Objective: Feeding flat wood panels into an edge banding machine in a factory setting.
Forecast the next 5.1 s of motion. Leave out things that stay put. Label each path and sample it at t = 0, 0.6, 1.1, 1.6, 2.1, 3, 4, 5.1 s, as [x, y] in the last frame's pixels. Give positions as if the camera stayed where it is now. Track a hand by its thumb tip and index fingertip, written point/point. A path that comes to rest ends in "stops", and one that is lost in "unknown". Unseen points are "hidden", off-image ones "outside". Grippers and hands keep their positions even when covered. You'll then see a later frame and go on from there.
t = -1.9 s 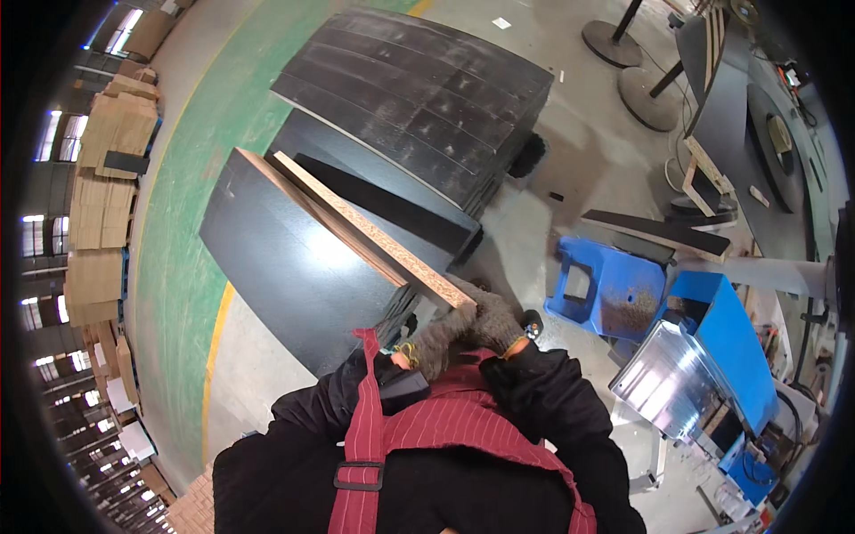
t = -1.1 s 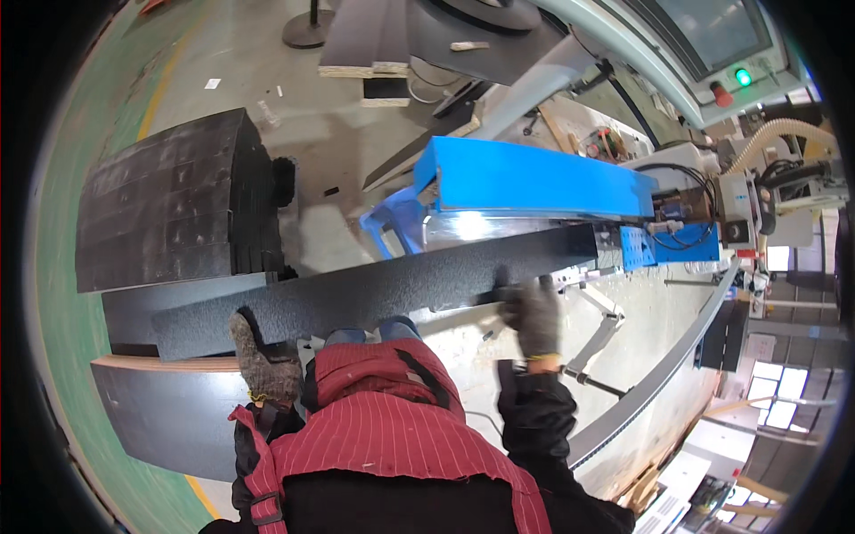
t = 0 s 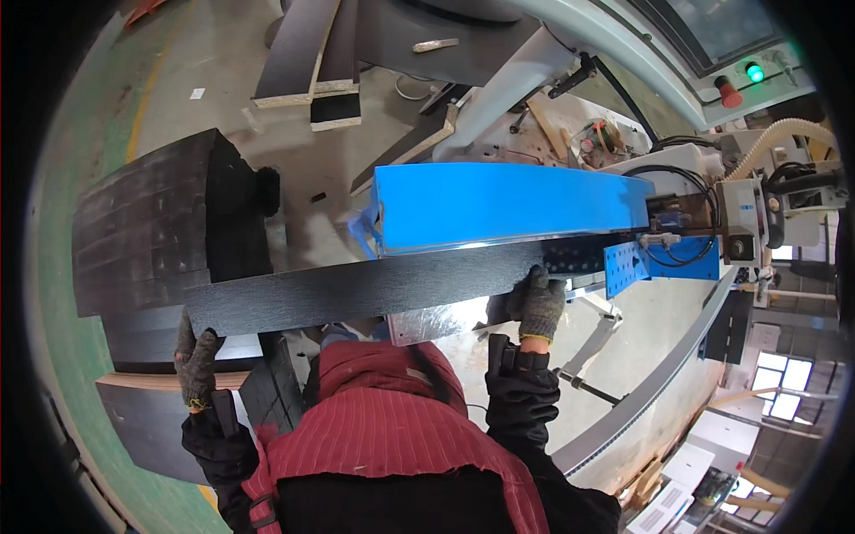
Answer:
long black wood panel: [381, 286] [431, 277] [484, 263] [563, 257] hidden hidden hidden hidden
long black wood panel: [147, 322] [147, 322] [147, 322] [170, 317] [166, 315] [144, 333] [323, 337] [433, 274]
left hand: [204, 332]/[192, 307] [276, 340]/[267, 302] [360, 326]/[356, 304] [281, 301]/[270, 284] [261, 298]/[259, 296] [149, 354]/[150, 343] [192, 364]/[176, 350] [273, 338]/[253, 302]
right hand: [538, 267]/[542, 276] [564, 269]/[577, 254] [418, 299]/[424, 296] [530, 293]/[542, 277] [503, 274]/[519, 260] [164, 360]/[173, 348] [503, 311]/[511, 308] [577, 263]/[586, 259]

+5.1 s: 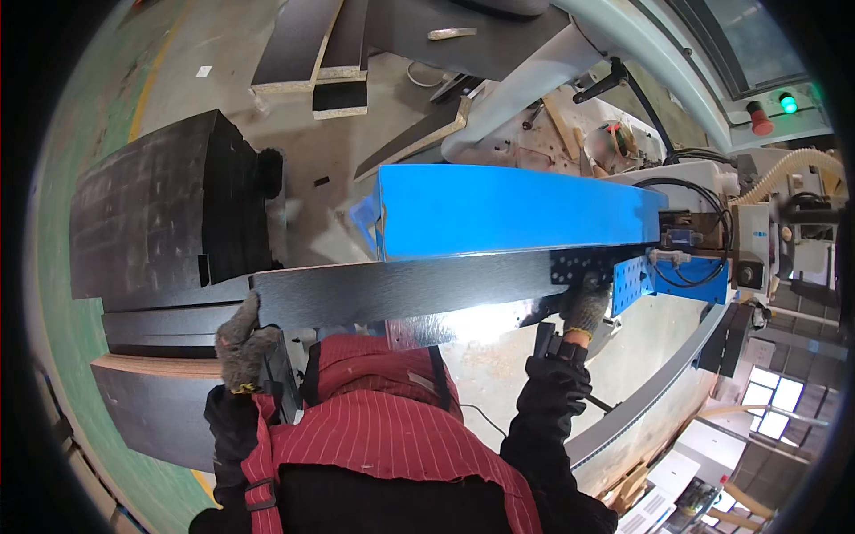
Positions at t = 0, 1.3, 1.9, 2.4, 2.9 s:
long black wood panel: hidden [165, 347] [171, 341] [287, 364] [362, 301]
left hand: [270, 335]/[249, 295] [247, 338]/[245, 333] [254, 387]/[261, 377] [186, 355]/[176, 340] [225, 340]/[226, 321]
right hand: [583, 268]/[592, 264] [328, 358]/[322, 328] [253, 336]/[249, 320] [423, 391]/[422, 360] [524, 296]/[520, 297]

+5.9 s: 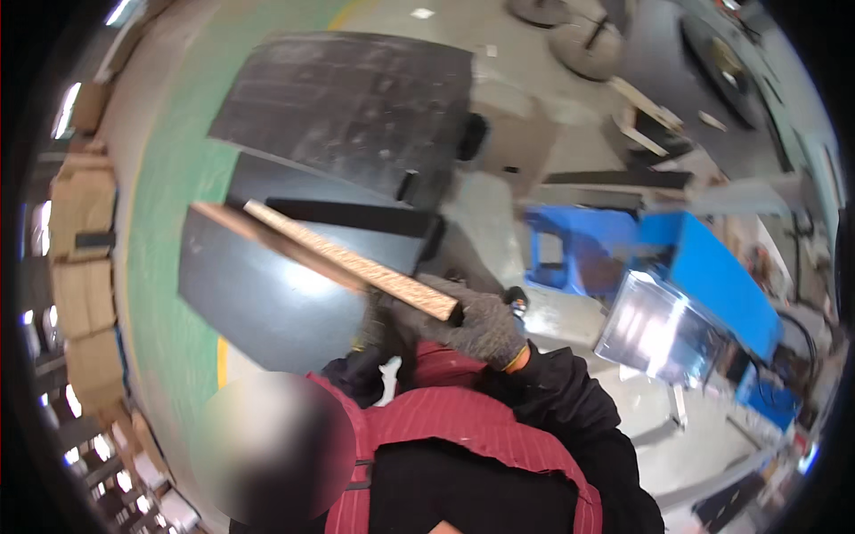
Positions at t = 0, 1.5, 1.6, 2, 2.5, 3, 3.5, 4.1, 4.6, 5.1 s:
long black wood panel: [350, 264] [585, 303] [583, 304] [581, 300] [627, 315] [687, 330] [720, 362] hidden hidden hidden
long black wood panel: hidden hidden hidden hidden hidden hidden hidden [289, 237] [279, 236] [271, 226]
left hand: [396, 278]/[427, 281] [433, 245]/[441, 235] [430, 248]/[438, 238] [373, 233]/[358, 218] [491, 285]/[478, 241] [475, 308]/[472, 292] [384, 286]/[403, 295] [325, 281]/[349, 282] [300, 288]/[330, 294] [261, 229]/[262, 214]
right hand: [434, 328]/[431, 279] [681, 346]/[678, 352] [682, 346]/[678, 352] [683, 348]/[677, 354] [699, 361]/[710, 356] [670, 337]/[671, 342] [700, 376]/[717, 372] [466, 317]/[470, 286] [315, 269]/[315, 272] [290, 236]/[290, 247]

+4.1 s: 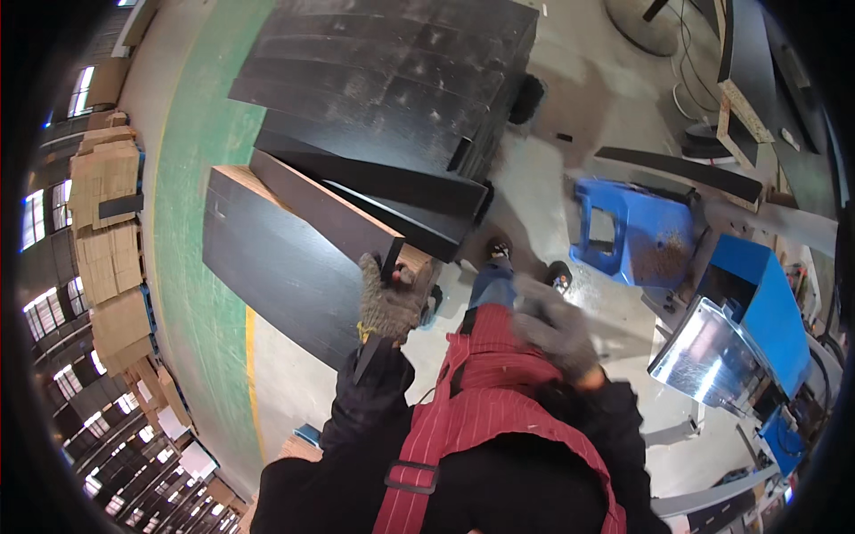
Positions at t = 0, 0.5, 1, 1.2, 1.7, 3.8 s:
long black wood panel: [325, 211] [313, 208] [303, 197] [327, 196] [581, 342] [747, 381]
left hand: [366, 262]/[395, 266] [337, 268]/[371, 272] [292, 197]/[293, 180] [331, 200]/[324, 188] [356, 209]/[380, 203] [500, 226]/[478, 218]
right hand: [531, 326]/[536, 286] [355, 250]/[355, 252] [326, 215]/[326, 227] [381, 262]/[379, 268] [714, 436]/[706, 433] [712, 389]/[730, 385]

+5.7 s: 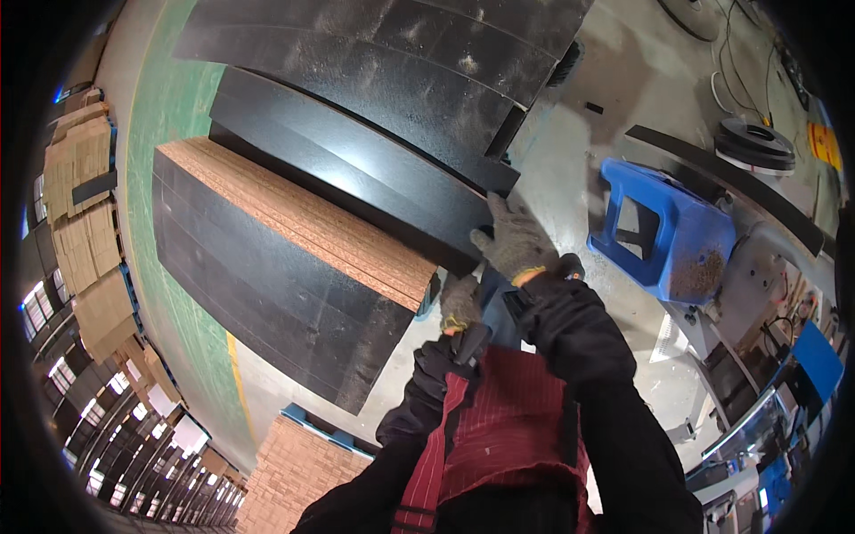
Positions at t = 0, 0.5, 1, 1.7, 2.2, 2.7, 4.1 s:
long black wood panel: [350, 151] [402, 156] [579, 393] [703, 359] [726, 393] [726, 386] hidden
long black wood panel: hidden hidden hidden hidden hidden [496, 242] [463, 315]
left hand: [474, 279]/[470, 274] [468, 273]/[484, 264] [372, 215]/[391, 203] [509, 274]/[504, 241] [557, 307]/[505, 234] [623, 365]/[611, 336] [385, 206]/[410, 217]
right hand: [479, 233]/[497, 191] [537, 247]/[546, 236] [688, 520]/[702, 498] [742, 420]/[735, 423] [750, 427]/[747, 425] [748, 425]/[747, 421] [598, 485]/[615, 436]

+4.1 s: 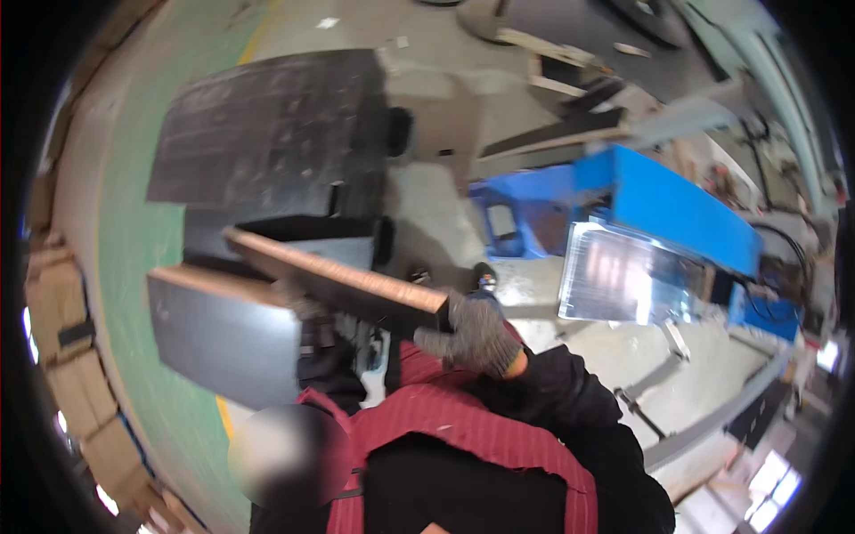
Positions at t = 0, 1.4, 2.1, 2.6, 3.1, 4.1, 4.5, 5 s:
long black wood panel: [337, 283] [560, 261] [566, 260] [604, 267] [656, 277] hidden hidden hidden
long black wood panel: hidden hidden hidden hidden [291, 241] [277, 234] [266, 219] [265, 291]
left hand: [308, 266]/[327, 271] [362, 251]/[358, 238] [338, 253]/[321, 235] [476, 278]/[473, 265] [443, 254]/[442, 243] [363, 240]/[355, 230] [351, 232]/[351, 222] [226, 256]/[238, 249]
right hand: [429, 337]/[436, 310] [656, 297]/[660, 301] [655, 297]/[661, 299] [670, 305]/[683, 299] [622, 319]/[649, 300] [424, 321]/[425, 296] [336, 238]/[341, 223] [322, 337]/[298, 294]

